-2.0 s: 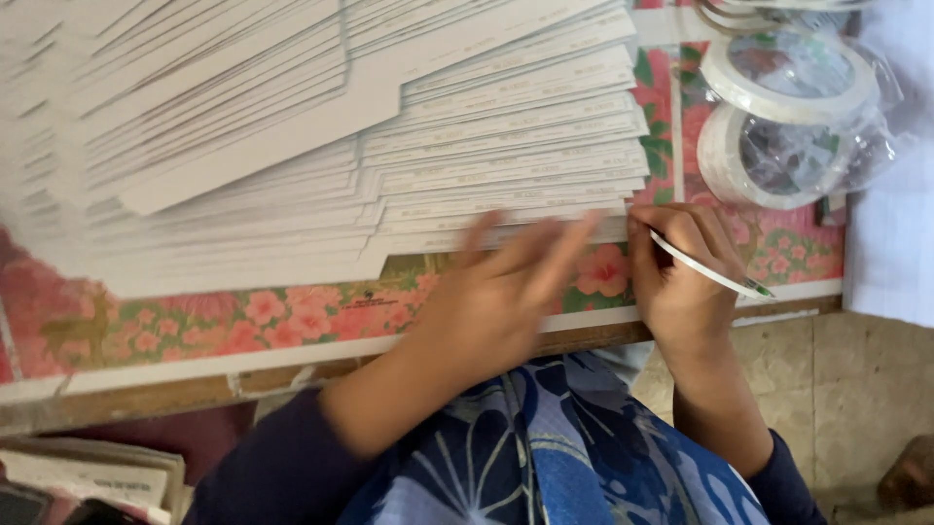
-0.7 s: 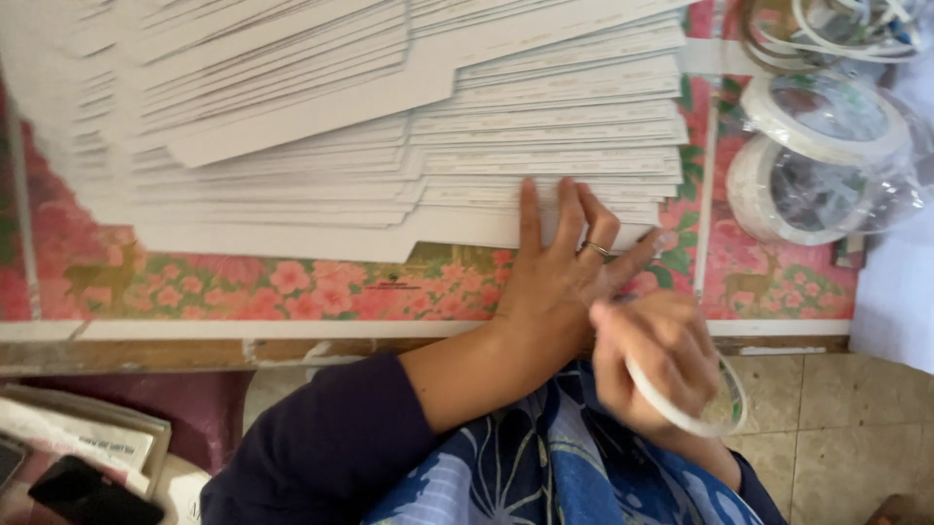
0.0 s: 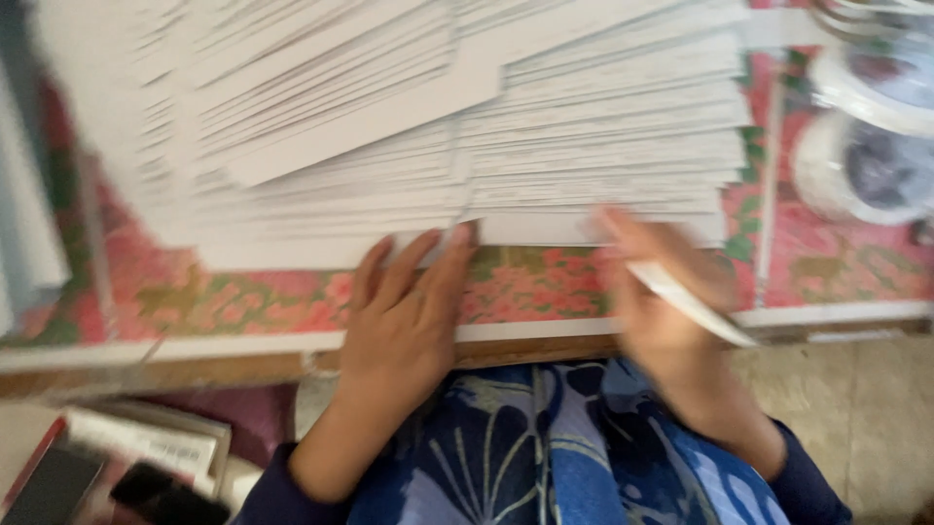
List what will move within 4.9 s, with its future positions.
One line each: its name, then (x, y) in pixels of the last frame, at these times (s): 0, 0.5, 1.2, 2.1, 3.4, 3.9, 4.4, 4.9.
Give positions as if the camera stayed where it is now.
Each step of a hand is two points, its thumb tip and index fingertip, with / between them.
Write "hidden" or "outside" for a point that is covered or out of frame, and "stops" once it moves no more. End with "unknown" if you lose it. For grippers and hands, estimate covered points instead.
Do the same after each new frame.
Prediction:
thin white tape roll: (690, 303) (634, 280) (812, 283) (814, 283) (619, 279) (828, 284) (865, 260) (816, 274)
left hand: (449, 282)/(465, 234) (422, 290)/(428, 248) (472, 285)/(479, 239) (451, 219)/(519, 186) (397, 301)/(399, 257) (446, 272)/(478, 231) (696, 262)/(785, 235) (389, 157)/(487, 119)
right hand: (619, 250)/(604, 218) (542, 243)/(521, 224) (730, 223)/(735, 222) (752, 219)/(760, 207) (531, 244)/(515, 223) (745, 224)/(750, 214) (742, 220)/(749, 215) (724, 218)/(727, 205)

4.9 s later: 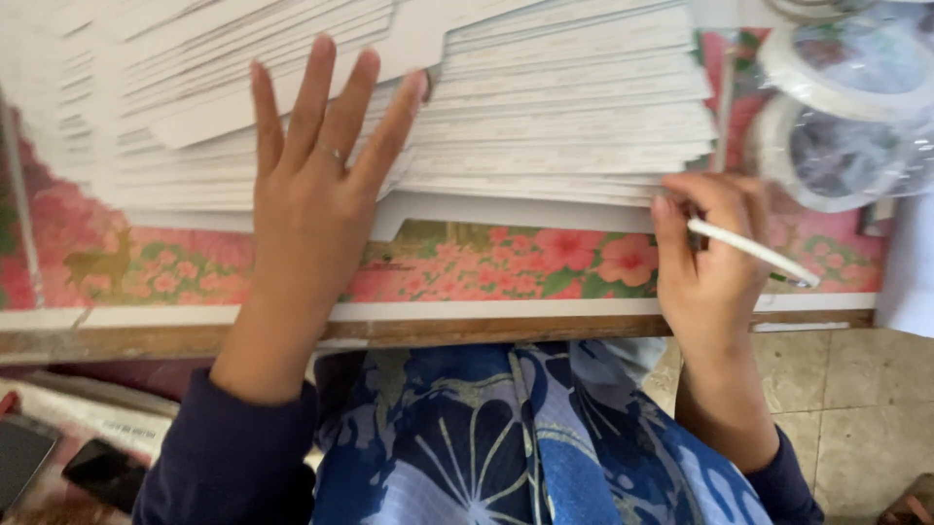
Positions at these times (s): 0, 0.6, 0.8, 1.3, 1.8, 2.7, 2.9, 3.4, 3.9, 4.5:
thin white tape roll: (753, 254) (698, 364) (617, 262) (646, 277) (573, 257) (746, 278) (776, 245) (779, 236) (818, 291) (791, 334)
stack of white die-cut paper sheets: (372, 88) (372, 88) (372, 88) (372, 88) (372, 88) (372, 88) (372, 88) (372, 88) (349, 71) (356, 80)
left hand: (323, 115)/(420, 77) (616, 274)/(621, 240) (383, 244)/(398, 186) (378, 249)/(395, 199) (355, 263)/(361, 217) (455, 285)/(516, 217) (654, 256)/(708, 197) (511, 205)/(540, 177) (543, 246)/(599, 229) (661, 304)/(661, 222)
right hand: (668, 196)/(673, 182) (622, 305)/(634, 294) (535, 233)/(524, 209) (576, 230)/(583, 209) (484, 221)/(469, 203) (670, 215)/(667, 217) (680, 228)/(681, 215) (691, 193)/(700, 189) (727, 238)/(726, 243) (726, 259)/(724, 233)

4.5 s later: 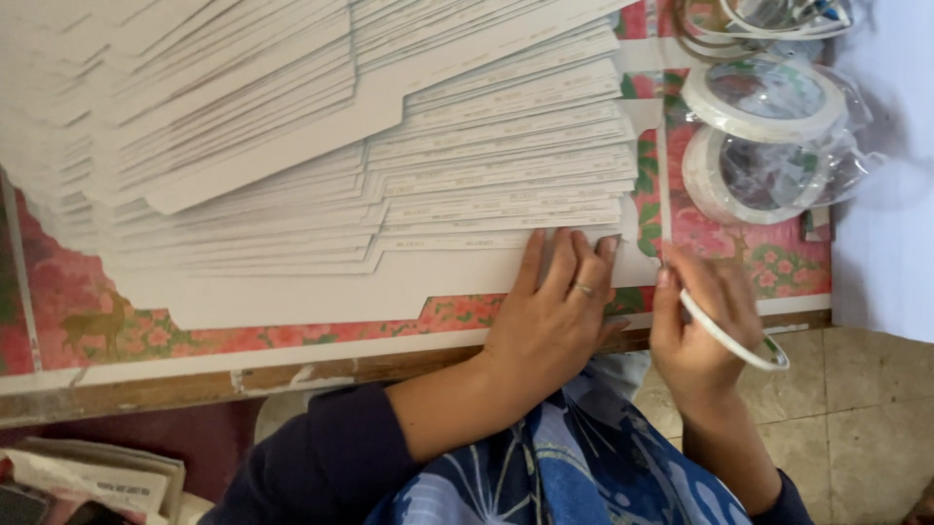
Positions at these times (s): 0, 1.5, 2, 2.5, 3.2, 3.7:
thin white tape roll: (734, 332) (748, 335) (785, 416) (828, 293) (829, 109) (829, 109)
stack of white die-cut paper sheets: (321, 139) (321, 139) (321, 139) (321, 139) (320, 69) (330, 75)
left hand: (622, 315)/(610, 240) (637, 324)/(685, 278) (666, 328)/(690, 280) (513, 299)/(563, 283) (520, 278)/(551, 262) (486, 293)/(517, 275)
right hand: (671, 269)/(667, 245) (692, 290)/(674, 273) (705, 419)/(658, 357) (895, 313)/(829, 235) (857, 58)/(897, 30) (723, 170)/(647, 177)

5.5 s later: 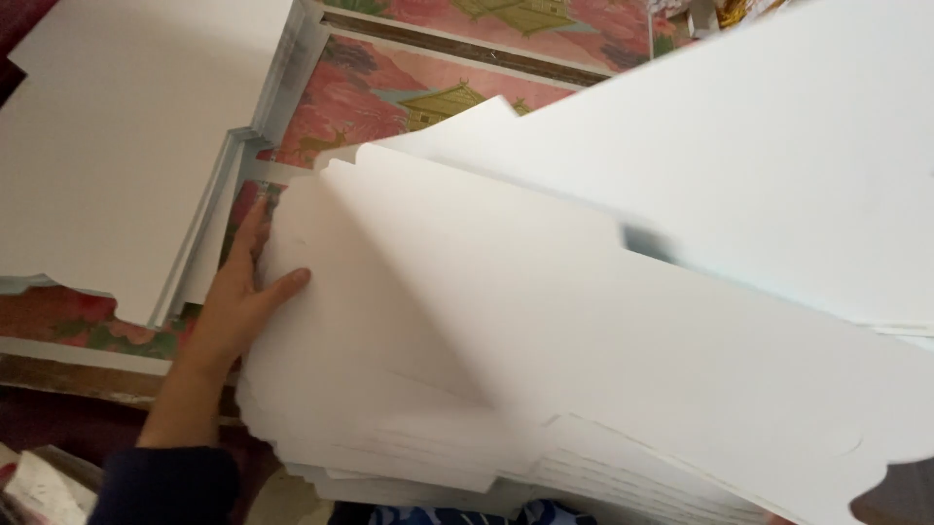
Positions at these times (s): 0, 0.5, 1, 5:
stack of white die-cut paper sheets: (598, 299) (600, 378) (520, 408) (546, 18)
left hand: (312, 268)/(264, 200) (294, 303)/(271, 226) (305, 402)/(262, 286) (521, 61)/(508, 50)
right hand: (859, 490)/(841, 458) (874, 507)/(900, 509) (764, 500)/(754, 443) unknown

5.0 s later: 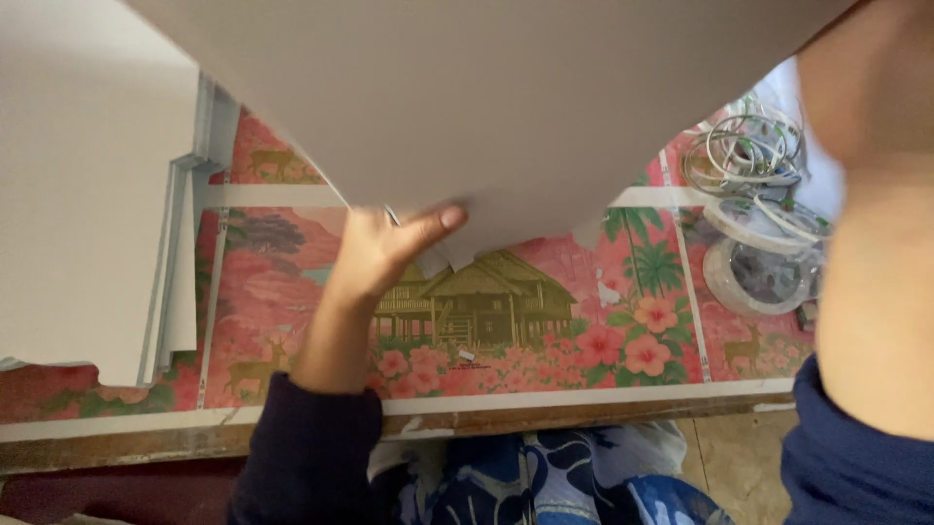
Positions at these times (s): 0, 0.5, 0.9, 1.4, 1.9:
stack of white die-cut paper sheets: (489, 95) (488, 102) (624, 279) (479, 509) outside
left hand: (471, 203)/(450, 171) (504, 196)/(444, 117) (392, 353)/(455, 199) outside/(536, 462) outside/(528, 512)

